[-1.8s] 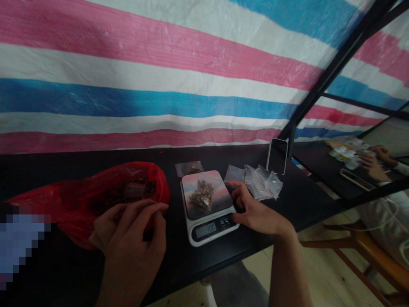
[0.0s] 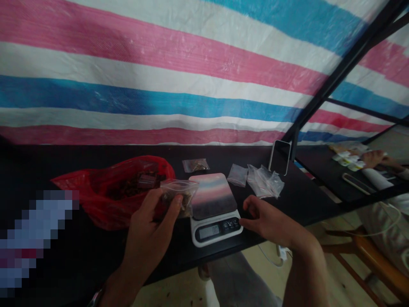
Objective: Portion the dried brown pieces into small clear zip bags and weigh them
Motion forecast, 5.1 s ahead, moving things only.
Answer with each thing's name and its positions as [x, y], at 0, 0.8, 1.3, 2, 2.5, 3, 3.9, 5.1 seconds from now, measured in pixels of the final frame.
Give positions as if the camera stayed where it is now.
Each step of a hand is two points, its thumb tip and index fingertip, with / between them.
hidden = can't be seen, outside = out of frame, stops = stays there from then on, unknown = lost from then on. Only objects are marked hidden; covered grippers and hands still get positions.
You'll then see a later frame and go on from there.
filled clear zip bag: [178, 197] [162, 196] [158, 195] [161, 194] [159, 194] [159, 194] [157, 193] [164, 190]
left hand: [178, 196]/[176, 197] [159, 196]/[159, 200] [155, 196]/[155, 200] [158, 196]/[159, 196] [156, 195]/[157, 195] [156, 195]/[156, 197] [153, 193]/[153, 195] [163, 190]/[157, 183]
right hand: [241, 220]/[244, 213] [231, 223]/[233, 200] [236, 221]/[240, 200] [229, 222]/[228, 200] [229, 221]/[232, 201] [230, 221]/[232, 200] [229, 222]/[233, 202] [238, 220]/[242, 202]

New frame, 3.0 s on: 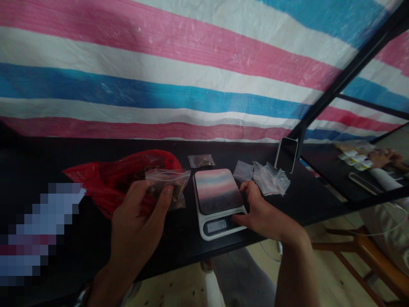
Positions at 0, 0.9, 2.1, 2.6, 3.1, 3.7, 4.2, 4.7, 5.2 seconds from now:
filled clear zip bag: [169, 188] [167, 187] [174, 184] [176, 185] [201, 188] [215, 188] [216, 192] stops
left hand: [166, 188]/[165, 191] [163, 187]/[163, 188] [173, 184]/[166, 177] [176, 184]/[169, 177] [198, 186]/[190, 179] [211, 182]/[214, 182] [189, 178]/[193, 171] [161, 197]/[169, 186] [157, 195]/[164, 189]
right hand: [237, 217]/[239, 196] [236, 218]/[240, 198] [245, 216]/[249, 198] [245, 216]/[247, 197] [244, 188]/[247, 185] [225, 178]/[225, 184] [240, 174]/[240, 177] [246, 185]/[247, 188] [241, 173]/[239, 177]

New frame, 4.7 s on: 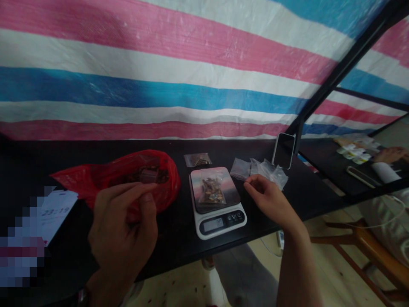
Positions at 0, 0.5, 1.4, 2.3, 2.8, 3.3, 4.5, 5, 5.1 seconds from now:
filled clear zip bag: [212, 190] [212, 190] [212, 190] [212, 191] [212, 188] [209, 187] [209, 187] [206, 186] [201, 179]
left hand: [152, 198]/[160, 188] [149, 197]/[155, 190] [142, 196]/[151, 188] [194, 206]/[205, 190] [198, 203]/[208, 189] [187, 201]/[197, 179] [164, 195]/[175, 179] [174, 191]/[184, 180] [179, 189]/[186, 176]
right hand: [242, 182]/[244, 186] [237, 171]/[235, 175] [227, 164]/[226, 167] [214, 183]/[214, 170] [217, 176]/[217, 168] [232, 163]/[230, 163] [230, 162]/[223, 164] [216, 169]/[214, 172] [213, 168]/[212, 171]

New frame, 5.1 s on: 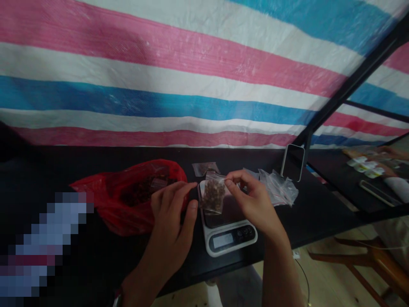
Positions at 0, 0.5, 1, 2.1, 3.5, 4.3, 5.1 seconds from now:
filled clear zip bag: [214, 193] [211, 191] [207, 200] [179, 214] [217, 171] stops
small clear zip bag: hidden hidden hidden hidden [244, 179] [157, 229] [127, 212]
left hand: [191, 201]/[198, 188] [197, 201]/[202, 188] [194, 205]/[197, 190] [145, 211]/[156, 213] [136, 222]/[156, 208] [164, 249]/[142, 214] [120, 210]/[129, 201]
right hand: [225, 181]/[224, 183] [228, 185]/[225, 174] [217, 197]/[219, 179] [147, 214]/[166, 195] [248, 183]/[245, 183] [138, 244]/[133, 240] [159, 181]/[148, 183]

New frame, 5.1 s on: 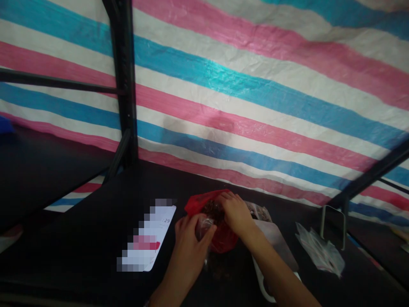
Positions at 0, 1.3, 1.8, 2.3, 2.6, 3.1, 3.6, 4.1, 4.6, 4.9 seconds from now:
small clear zip bag: [204, 227] [199, 225] [208, 221] [219, 226] [208, 222] [203, 226] [202, 221] [208, 223] [201, 225] [197, 228]
small clear plastic scoop cup: [219, 206] [219, 224] [228, 216] [225, 220] [228, 214] [222, 222] [216, 219] [218, 217] [219, 216] [224, 229]
left hand: [212, 223]/[208, 218] [211, 219]/[201, 210] [212, 219]/[210, 206] [219, 229]/[221, 216] [209, 224]/[209, 212] [213, 222]/[213, 225] [210, 214]/[210, 212] [207, 225]/[210, 213] [205, 224]/[205, 214] [204, 226]/[201, 219]
right hand: [224, 209]/[214, 207] [222, 233]/[211, 225] [230, 224]/[224, 213] [238, 227]/[213, 220] [234, 221]/[218, 214] [228, 225]/[217, 217] [221, 228]/[213, 221] [223, 223]/[212, 213] [225, 219]/[209, 213] [234, 232]/[220, 228]

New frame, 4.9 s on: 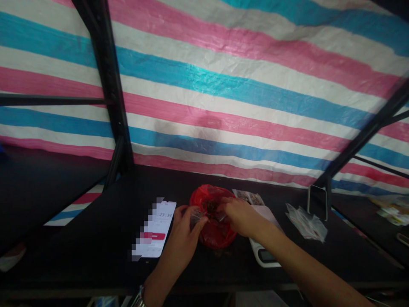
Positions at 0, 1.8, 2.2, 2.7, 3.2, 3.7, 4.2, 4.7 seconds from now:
small clear zip bag: [196, 217] [198, 228] [196, 226] [208, 215] [221, 214] [222, 212] [206, 206] [202, 245]
small clear plastic scoop cup: [221, 215] [223, 227] [217, 222] [226, 209] [229, 208] [227, 205] [232, 208] [224, 237]
left hand: [202, 214]/[200, 209] [210, 222]/[208, 231] [207, 214]/[206, 221] [211, 215]/[211, 206] [220, 216]/[219, 204] [225, 211]/[222, 205] [210, 208]/[208, 197] [201, 248]/[205, 233]
right hand: [229, 216]/[217, 215] [228, 237]/[213, 233] [217, 230]/[207, 223] [228, 217]/[225, 209] [235, 212]/[223, 211] [236, 206]/[225, 205] [235, 211]/[227, 203] [230, 240]/[218, 234]

